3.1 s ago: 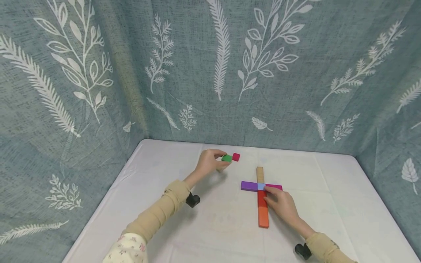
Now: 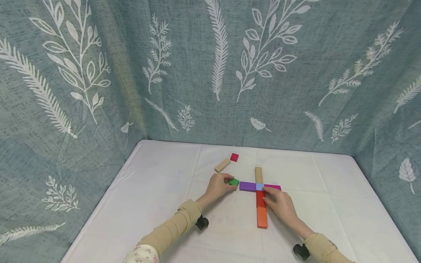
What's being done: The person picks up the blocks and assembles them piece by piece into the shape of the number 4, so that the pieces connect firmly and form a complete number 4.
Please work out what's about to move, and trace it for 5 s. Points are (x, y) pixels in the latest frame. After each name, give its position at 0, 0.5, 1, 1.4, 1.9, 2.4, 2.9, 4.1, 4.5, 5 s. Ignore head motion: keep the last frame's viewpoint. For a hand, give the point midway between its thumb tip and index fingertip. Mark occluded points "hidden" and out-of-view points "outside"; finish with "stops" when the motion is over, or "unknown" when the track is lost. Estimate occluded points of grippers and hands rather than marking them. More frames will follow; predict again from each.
left hand: (227, 181) (227, 181) (227, 181) (227, 180) (227, 171) (221, 155) (217, 148) (213, 165) stops

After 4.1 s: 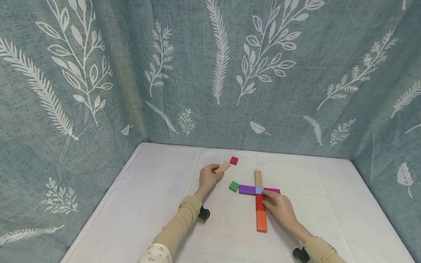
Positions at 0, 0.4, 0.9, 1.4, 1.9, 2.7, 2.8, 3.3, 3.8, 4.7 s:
plain wooden rectangular block: (222, 168) (223, 168) (223, 168) (222, 168) (226, 162) (238, 162) (239, 161) (241, 160) (243, 166) (242, 172)
left hand: (213, 168) (213, 168) (213, 168) (213, 167) (216, 163) (227, 163) (228, 162) (231, 160) (234, 166) (232, 171)

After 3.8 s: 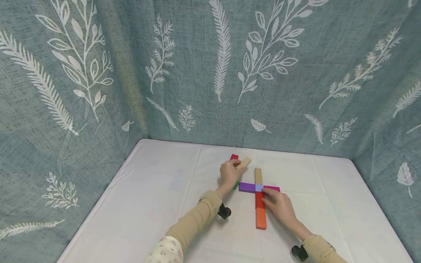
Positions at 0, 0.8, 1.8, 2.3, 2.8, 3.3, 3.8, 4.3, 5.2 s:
plain wooden rectangular block: (243, 164) (242, 170) (241, 172) stops
left hand: (234, 163) (232, 168) (232, 172) (231, 172) (231, 171) (226, 161) (223, 153) stops

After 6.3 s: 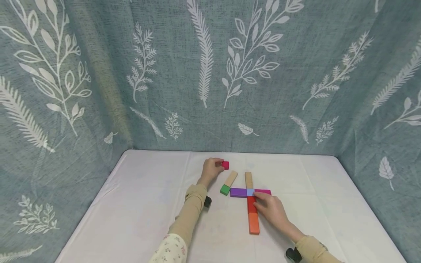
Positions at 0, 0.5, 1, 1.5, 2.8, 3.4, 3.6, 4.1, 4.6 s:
crimson square block: (226, 165) (226, 157) (229, 150) (236, 154) (237, 167) stops
left hand: (215, 163) (216, 155) (220, 149) (226, 152) (227, 164) stops

